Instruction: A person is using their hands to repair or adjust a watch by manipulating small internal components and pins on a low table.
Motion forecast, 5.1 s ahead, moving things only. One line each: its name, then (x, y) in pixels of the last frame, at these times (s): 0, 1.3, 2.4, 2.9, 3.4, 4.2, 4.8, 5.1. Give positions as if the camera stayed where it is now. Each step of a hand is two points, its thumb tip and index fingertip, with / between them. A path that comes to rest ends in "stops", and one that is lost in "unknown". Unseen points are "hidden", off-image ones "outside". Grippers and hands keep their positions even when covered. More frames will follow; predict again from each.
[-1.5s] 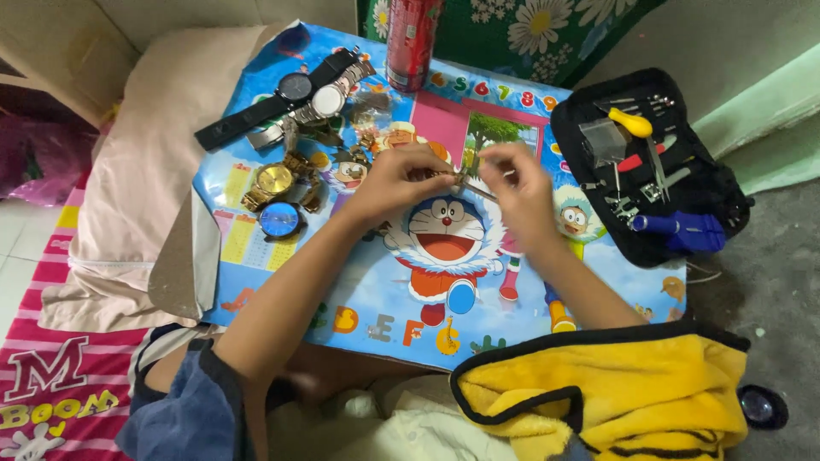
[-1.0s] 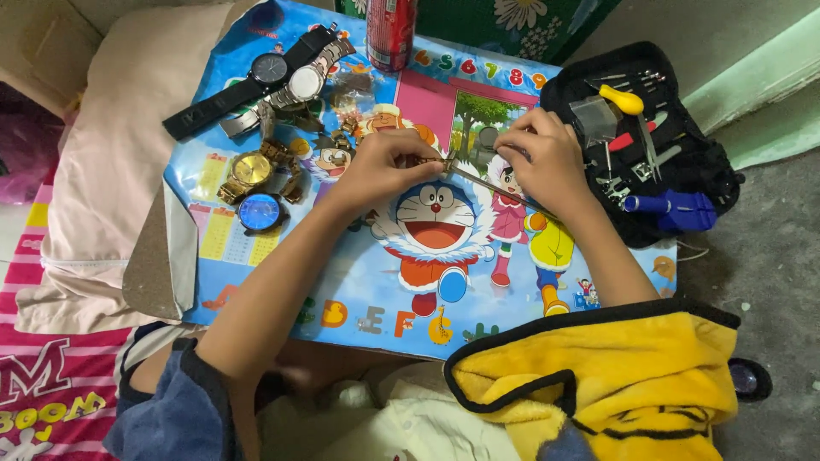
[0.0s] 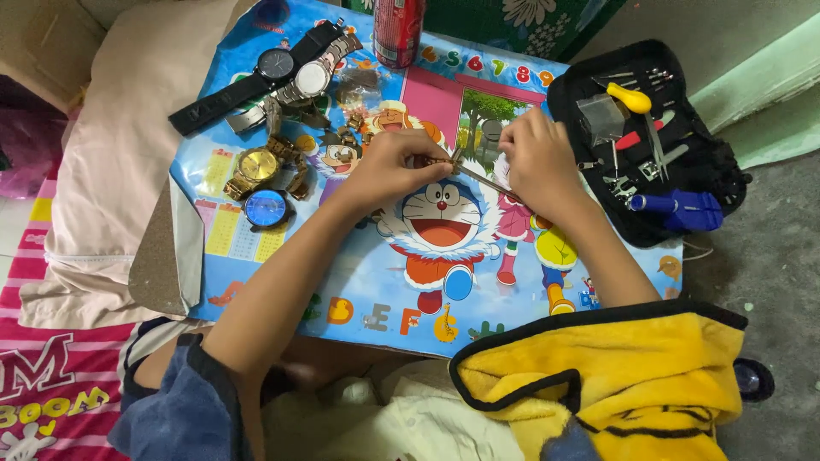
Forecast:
small metal watch hammer: (502, 191) hidden (447, 188) (459, 192) (462, 179) (468, 156) (449, 166) (445, 167)
right hand: (499, 141)/(507, 145) (457, 162)/(453, 164) (467, 161)/(461, 150) (463, 166)/(470, 155) (463, 167)/(466, 154) (493, 152)/(495, 154) (466, 169)/(467, 166) (465, 173)/(462, 165)

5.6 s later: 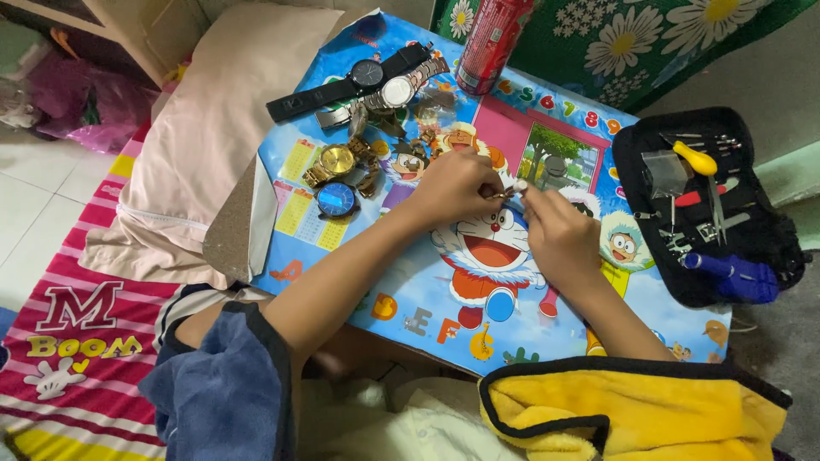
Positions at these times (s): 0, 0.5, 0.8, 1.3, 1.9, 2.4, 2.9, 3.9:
gold metal watch band: (495, 193) (494, 192) (490, 197) (501, 186) (499, 192) (498, 196) (513, 188) (465, 163)
left hand: (506, 200)/(497, 192) (500, 205)/(502, 183) (486, 210)/(491, 186) (501, 188)/(502, 182) (505, 199)/(506, 195) (506, 210)/(507, 197) (507, 187)/(509, 181) (471, 169)/(472, 162)
right hand: (525, 200)/(522, 190) (526, 192)/(525, 184) (529, 195)/(533, 194) (533, 196)/(530, 189) (507, 202)/(513, 189) (511, 204)/(517, 200) (532, 195)/(534, 195) (495, 235)/(498, 237)

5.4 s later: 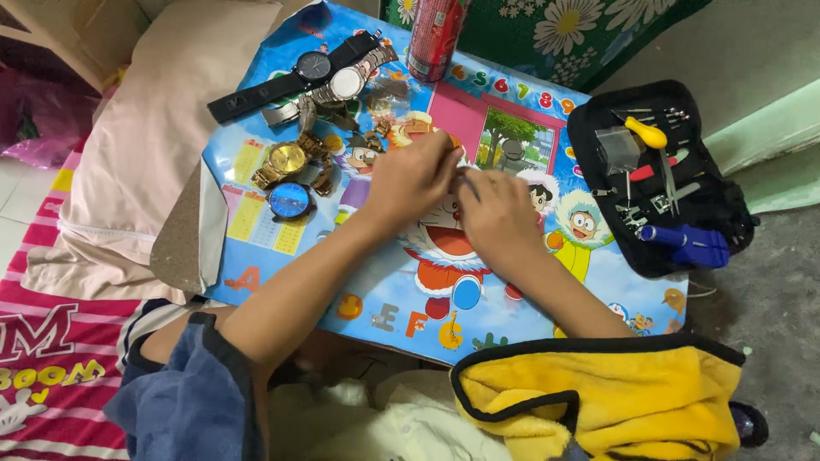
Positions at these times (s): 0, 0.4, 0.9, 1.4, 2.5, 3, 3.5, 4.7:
gold metal watch band: (452, 166) (434, 149) (440, 150) (456, 161) (451, 177) (452, 179) (453, 179) (451, 167)
small metal watch hammer: (469, 186) (495, 201) (530, 222) (572, 246) stops
left hand: (460, 156)/(448, 158) (451, 141)/(439, 149) (455, 139)/(449, 163) (474, 162)/(477, 158) (466, 186)/(470, 177) (469, 188)/(474, 182) (471, 190)/(474, 185) (466, 173)/(468, 172)
right hand: (462, 203)/(460, 189) (464, 187)/(455, 177) (472, 184)/(466, 186) (485, 190)/(479, 186) (475, 186)/(478, 182) (476, 184)/(479, 184) (476, 183)/(481, 185) (481, 171)/(485, 166)

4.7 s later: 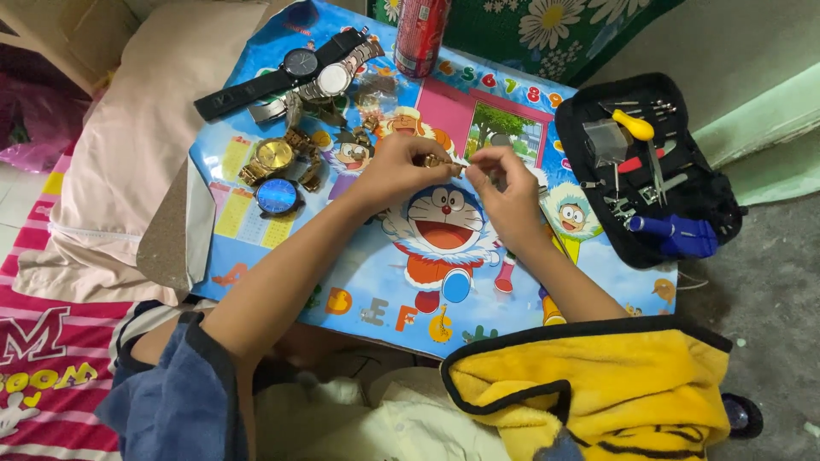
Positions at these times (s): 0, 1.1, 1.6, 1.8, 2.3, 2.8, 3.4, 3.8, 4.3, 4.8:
left hand: (453, 168)/(455, 167) (454, 176)/(459, 166) (451, 175)/(451, 169) (450, 177)/(446, 176) (453, 184)/(448, 182) (459, 184)/(452, 180) (450, 172)/(448, 173) (448, 172)/(447, 171) (452, 174)/(451, 169) (452, 177)/(452, 171)
right hand: (467, 166)/(472, 161) (468, 174)/(464, 170) (492, 153)/(486, 148) (508, 142)/(507, 140) (500, 142)/(507, 141) (506, 138)/(511, 141) (483, 140)/(483, 153) (481, 144)/(476, 139) (463, 157)/(457, 156) (456, 159)/(452, 160)

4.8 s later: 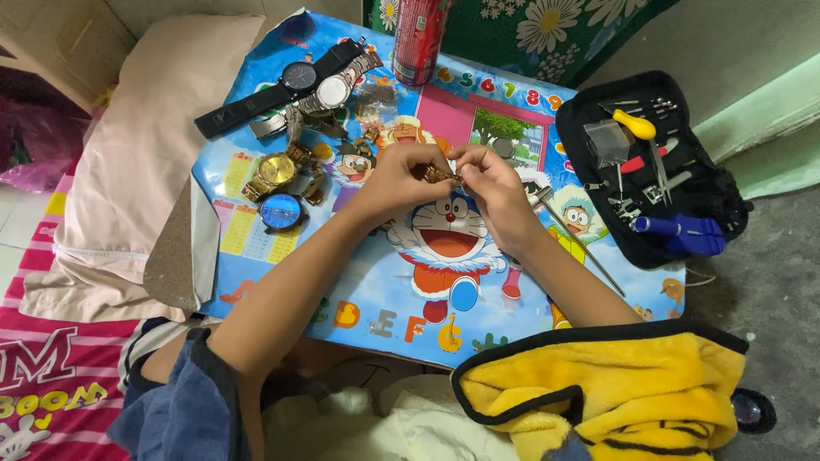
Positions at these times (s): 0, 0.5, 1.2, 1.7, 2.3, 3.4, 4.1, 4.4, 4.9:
gold metal watch band: (438, 174) (440, 176) (439, 175) (436, 176) (437, 177) (441, 185) (446, 196) (445, 194) (445, 179)
left hand: (456, 184)/(455, 178) (461, 184)/(454, 181) (456, 185)/(456, 181) (459, 177)/(450, 178) (459, 176)/(448, 179) (461, 189)/(452, 184) (457, 201)/(452, 191) (458, 195)/(450, 187) (465, 182)/(464, 178)
right hand: (460, 167)/(456, 168) (465, 169)/(460, 171) (464, 171)/(459, 173) (466, 169)/(457, 170) (465, 171)/(456, 171) (468, 178)/(462, 175) (464, 177)/(465, 185) (460, 176)/(468, 179) (477, 171)/(475, 163)

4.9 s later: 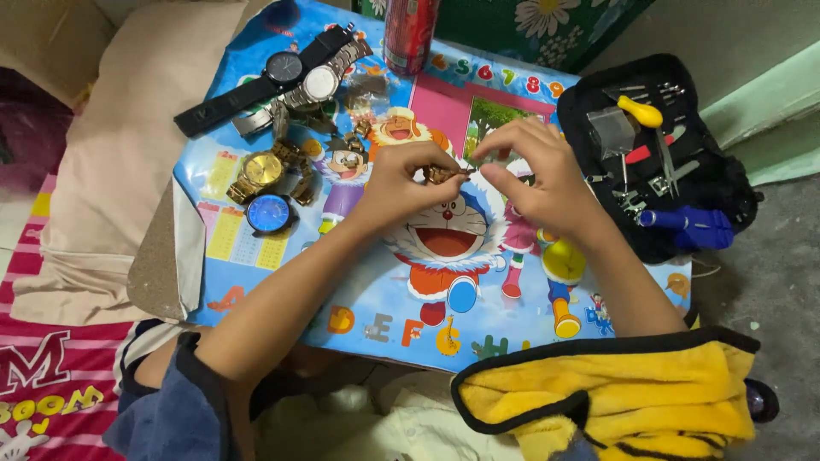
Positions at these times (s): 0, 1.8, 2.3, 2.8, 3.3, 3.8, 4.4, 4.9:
gold metal watch band: (442, 174) (449, 159) (443, 158) (442, 154) (448, 144) (469, 140) (469, 146) (459, 146)
left hand: (464, 177)/(463, 173) (462, 172)/(466, 163) (460, 171)/(463, 163) (458, 166)/(460, 158) (455, 162)/(458, 152) (456, 138)/(469, 142) (465, 162)/(472, 148) (461, 157)/(468, 150)

